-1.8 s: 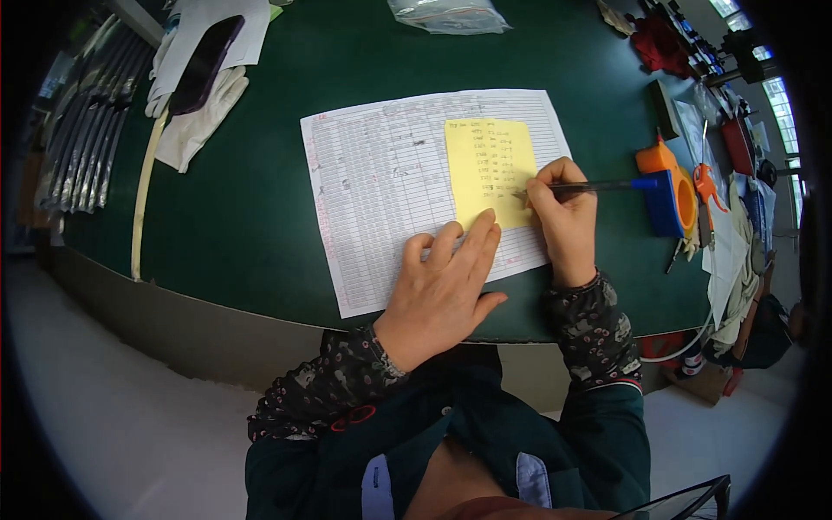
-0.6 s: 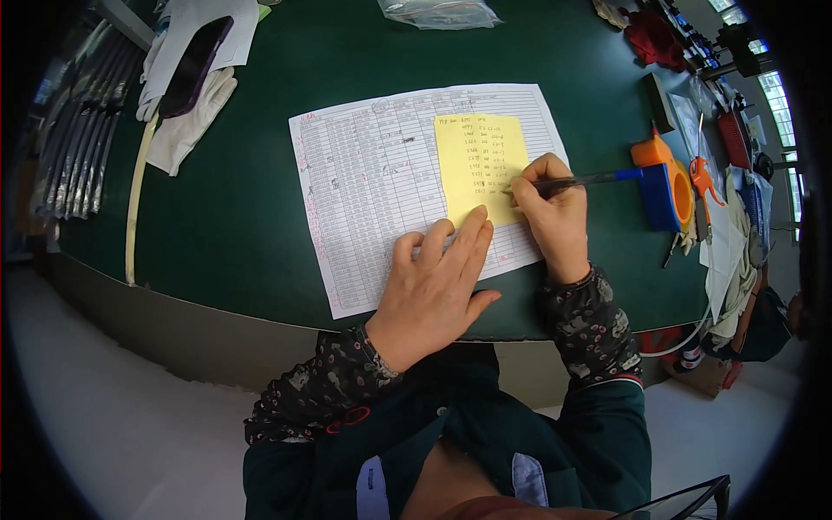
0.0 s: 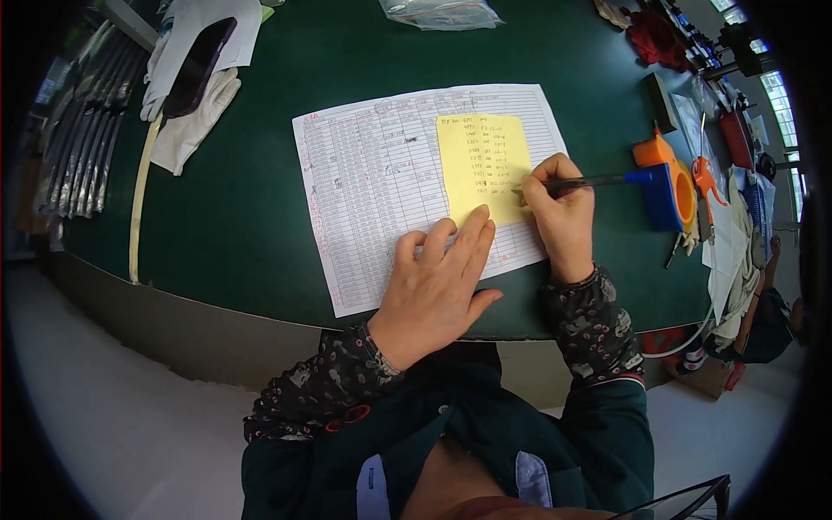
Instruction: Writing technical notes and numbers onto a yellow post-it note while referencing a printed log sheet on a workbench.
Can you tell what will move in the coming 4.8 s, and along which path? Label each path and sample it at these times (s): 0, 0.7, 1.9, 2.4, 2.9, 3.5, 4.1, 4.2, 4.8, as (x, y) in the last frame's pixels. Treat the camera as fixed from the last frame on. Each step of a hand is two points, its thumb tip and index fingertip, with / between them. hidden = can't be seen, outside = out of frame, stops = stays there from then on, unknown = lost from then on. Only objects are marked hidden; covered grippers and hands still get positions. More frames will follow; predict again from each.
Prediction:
right hand: (528, 183)/(532, 187) (536, 177)/(541, 184) (546, 159)/(548, 164) (541, 164)/(544, 169) (539, 165)/(539, 171) stops

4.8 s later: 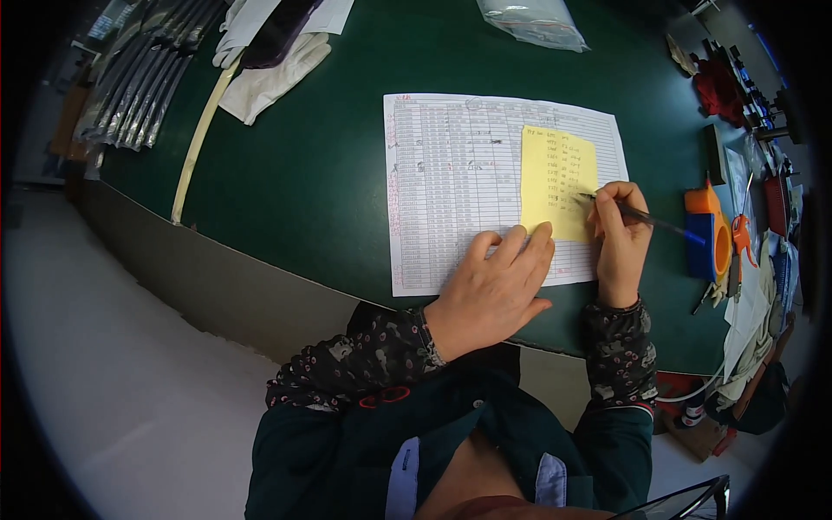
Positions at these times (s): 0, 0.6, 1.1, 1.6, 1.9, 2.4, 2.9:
ballpoint pen with blue cap: (643, 217) (647, 216) (576, 187) (541, 189) (534, 193) stops
left hand: (539, 307)/(549, 246) (543, 305)/(549, 245) (540, 303)/(543, 256) (460, 321)/(458, 295) (460, 317)/(457, 294) stops
right hand: (600, 193)/(598, 197) (602, 191)/(602, 195) (514, 183)/(523, 184) (474, 191)/(487, 195) (470, 199)/(482, 201) stops

